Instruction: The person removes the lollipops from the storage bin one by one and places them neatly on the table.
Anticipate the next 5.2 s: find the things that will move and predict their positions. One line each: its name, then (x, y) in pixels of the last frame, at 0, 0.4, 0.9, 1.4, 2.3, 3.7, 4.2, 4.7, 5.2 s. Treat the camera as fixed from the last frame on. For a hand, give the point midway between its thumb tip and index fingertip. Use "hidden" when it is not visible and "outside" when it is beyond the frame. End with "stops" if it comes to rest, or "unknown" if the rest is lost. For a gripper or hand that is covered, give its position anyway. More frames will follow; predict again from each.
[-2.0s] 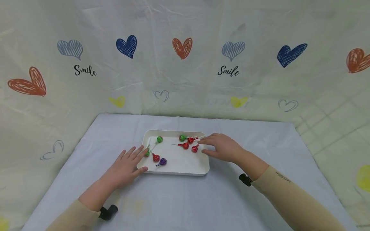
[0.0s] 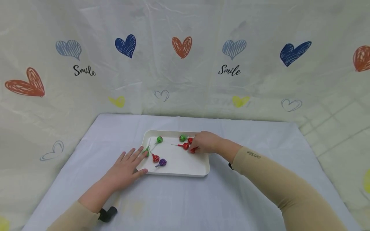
red lollipop: (194, 150) (189, 147) (195, 144) (222, 148) (221, 157) (222, 159) (220, 158) (218, 156) (218, 156)
right hand: (197, 154) (193, 149) (201, 147) (226, 151) (226, 160) (227, 161) (225, 160) (223, 158) (223, 156)

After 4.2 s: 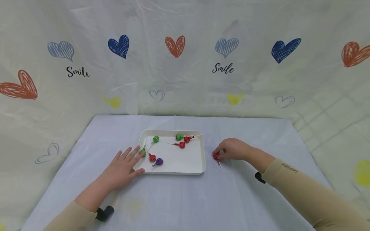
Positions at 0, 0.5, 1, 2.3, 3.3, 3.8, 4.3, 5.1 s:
red lollipop: (182, 145) (182, 145) (182, 145) (182, 145) (182, 145) (181, 145) (182, 145) (187, 152)
right hand: (221, 158) (219, 155) (219, 153) (206, 147) (191, 145) (186, 147) (186, 149) (191, 155)

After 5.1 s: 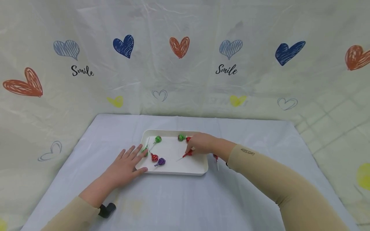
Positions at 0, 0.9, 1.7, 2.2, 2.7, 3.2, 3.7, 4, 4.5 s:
red lollipop: (189, 153) (189, 153) (190, 153) (190, 153) (189, 153) (189, 154) (191, 145) (201, 143) (225, 148)
right hand: (193, 156) (194, 155) (194, 155) (194, 154) (193, 155) (192, 155) (195, 148) (206, 146) (229, 151)

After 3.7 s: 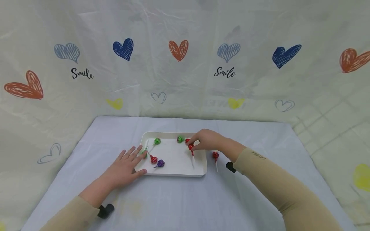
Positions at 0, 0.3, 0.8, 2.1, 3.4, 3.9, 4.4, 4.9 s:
red lollipop: (191, 146) (200, 145) (224, 150) (221, 155) stops
right hand: (195, 149) (205, 147) (228, 151) (225, 156) (211, 144) (199, 141) (195, 141) (193, 143)

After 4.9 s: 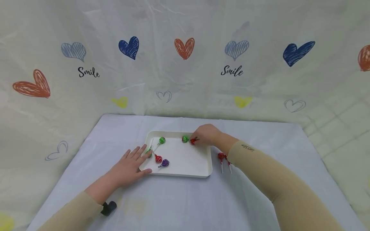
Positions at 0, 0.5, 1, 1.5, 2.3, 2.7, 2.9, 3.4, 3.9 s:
red lollipop: (193, 141) (193, 142) (193, 149) (192, 152) (193, 152) (193, 153) (193, 153) (192, 147) (202, 145)
right hand: (198, 143) (197, 144) (197, 153) (198, 151) (196, 153) (196, 155) (196, 156) (197, 149) (206, 146)

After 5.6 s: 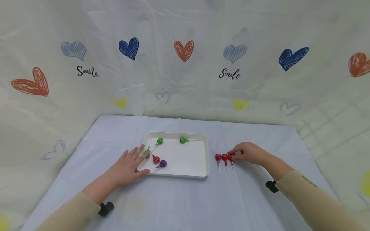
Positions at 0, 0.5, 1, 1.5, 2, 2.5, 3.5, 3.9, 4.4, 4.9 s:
green lollipop: (183, 140) (183, 140) (183, 140) (183, 140) (183, 140) (183, 140) (187, 145) (189, 150) stops
right hand: (236, 158) (236, 154) (232, 150) (214, 145) (199, 143) (191, 142) (192, 146) (194, 152) (196, 149) (194, 152)

